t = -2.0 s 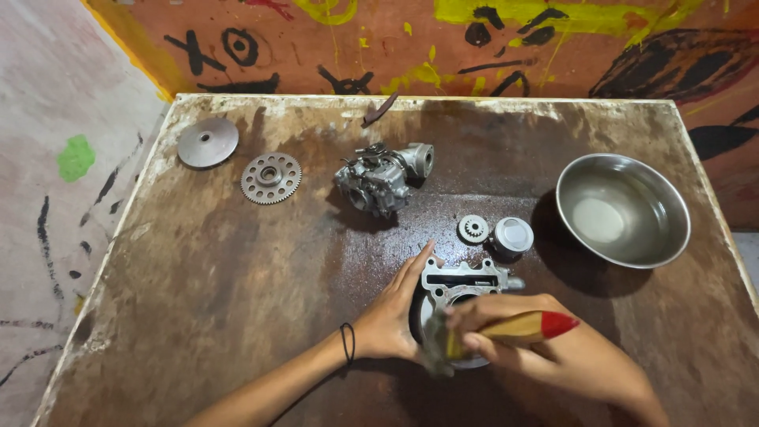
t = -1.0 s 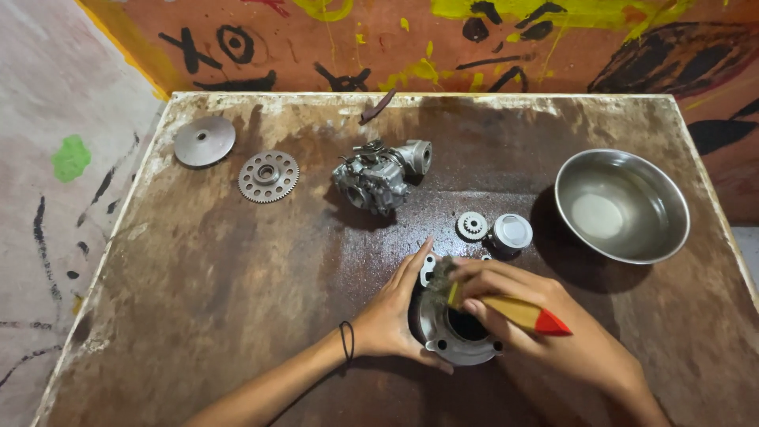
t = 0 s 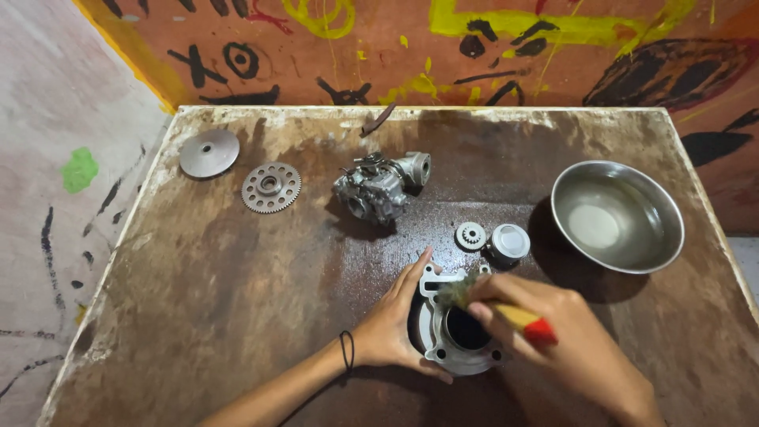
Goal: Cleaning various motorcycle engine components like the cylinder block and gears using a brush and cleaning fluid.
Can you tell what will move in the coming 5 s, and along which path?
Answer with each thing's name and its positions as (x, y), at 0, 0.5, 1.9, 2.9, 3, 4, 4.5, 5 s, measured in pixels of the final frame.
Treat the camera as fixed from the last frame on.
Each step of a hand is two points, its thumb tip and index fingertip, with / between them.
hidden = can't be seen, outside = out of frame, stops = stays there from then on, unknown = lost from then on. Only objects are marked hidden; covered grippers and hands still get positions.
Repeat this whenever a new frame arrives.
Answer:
wooden paintbrush with red tip: (503, 311) (468, 320) (491, 285) (446, 320) (460, 297) (515, 252) (510, 260) (495, 274)
right hand: (479, 310)/(480, 296) (445, 319)/(443, 295) (470, 292)/(469, 274) (429, 314)/(432, 295) (448, 298)/(441, 274) (490, 261)/(494, 249) (484, 267)/(489, 255) (469, 278)/(466, 262)

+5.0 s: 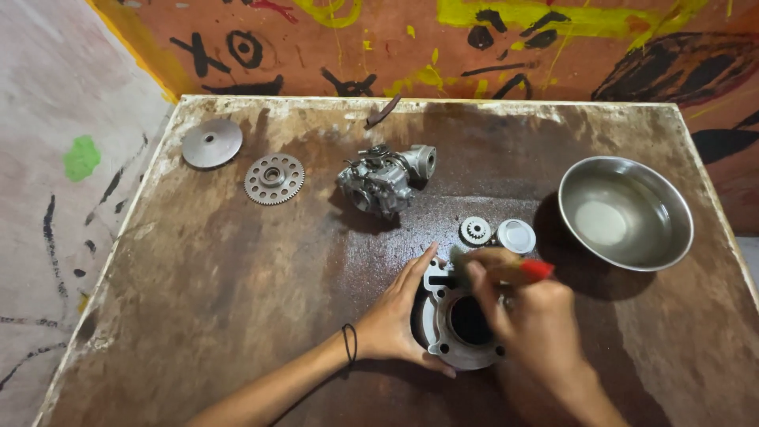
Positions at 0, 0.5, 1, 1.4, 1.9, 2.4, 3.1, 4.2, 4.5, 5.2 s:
wooden paintbrush with red tip: (503, 270) (499, 273) (532, 262) (529, 262) (524, 263) (513, 264) (532, 281) (532, 270) (538, 269) (534, 309)
right hand: (477, 274)/(474, 257) (472, 273)/(469, 259) (500, 262)/(502, 251) (510, 279)/(510, 265) (507, 277)/(502, 262) (492, 281)/(495, 267) (508, 304)/(505, 289) (514, 295)/(516, 282) (519, 299)/(518, 282) (586, 357)/(570, 339)

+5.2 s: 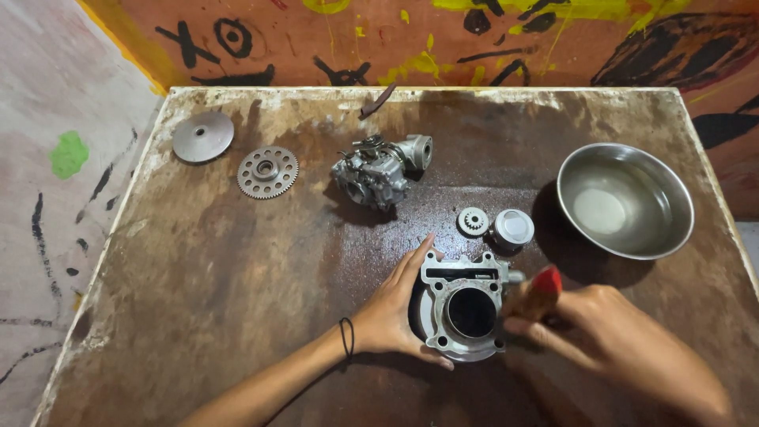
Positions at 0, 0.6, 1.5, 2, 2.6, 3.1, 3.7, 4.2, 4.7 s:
wooden paintbrush with red tip: (531, 302) (535, 300) (485, 342) (492, 336) (503, 333) (507, 324) (484, 315) (493, 300) (512, 273)
right hand: (584, 351)/(568, 333) (536, 381)/(523, 363) (468, 359)/(457, 344) (505, 363)/(499, 355) (488, 352)/(482, 346) (493, 349)/(478, 343) (480, 342)/(470, 329) (480, 326)/(472, 312) (496, 291)/(490, 281)

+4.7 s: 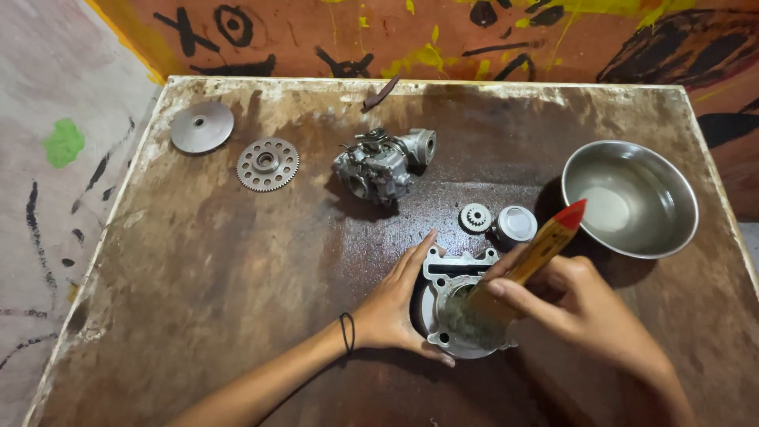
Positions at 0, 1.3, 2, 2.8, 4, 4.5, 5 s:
wooden paintbrush with red tip: (517, 270) (499, 279) (410, 341) (465, 277) (635, 283) (631, 202) (732, 182)
left hand: (446, 366)/(430, 231) (447, 365)/(432, 231) (442, 345)/(433, 231) (445, 367)/(430, 234) stops
right hand: (501, 288)/(494, 278) (482, 284)/(510, 295) (432, 344)/(419, 302) (500, 283)/(502, 266) (623, 295)/(615, 268) (619, 206)/(628, 198) (710, 185)/(709, 177)

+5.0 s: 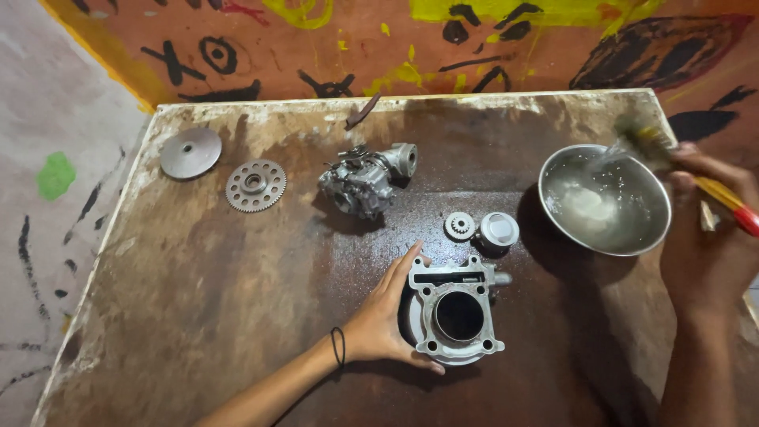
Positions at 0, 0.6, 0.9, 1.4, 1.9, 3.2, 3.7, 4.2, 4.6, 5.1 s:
wooden paintbrush with red tip: (693, 176) (736, 124) (687, 186) (590, 249) (521, 290) (473, 302) (469, 305) (465, 303) (477, 334) (489, 328)
right hand: (672, 179)/(672, 172) (669, 184)/(677, 180) (681, 175)/(681, 173) (593, 242)/(582, 228) (524, 297)/(511, 285) (471, 318)/(464, 298) (470, 316)/(468, 306) (456, 312)/(455, 302) (469, 359)/(465, 340) outside/(473, 400)

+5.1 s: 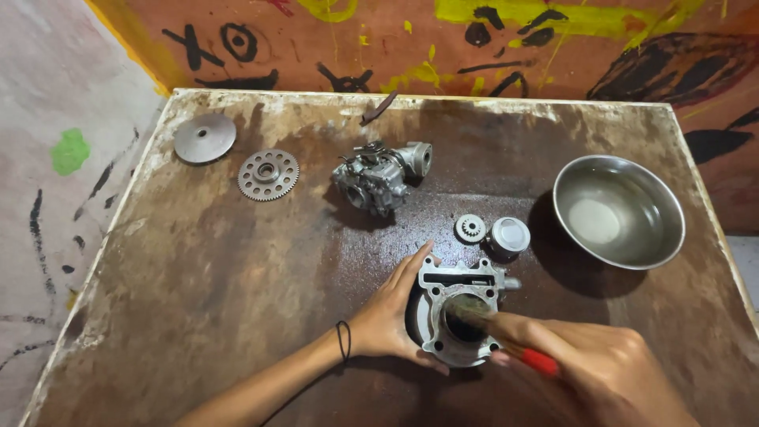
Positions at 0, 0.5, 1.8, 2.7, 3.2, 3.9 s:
wooden paintbrush with red tip: (498, 336) (487, 315) (497, 314) (480, 302) (476, 319) (483, 314)
right hand: outside/(477, 407) (474, 330)/(475, 306) (499, 324)/(492, 307) (478, 305)/(469, 296) (468, 328)/(464, 315) (477, 324)/(472, 320)

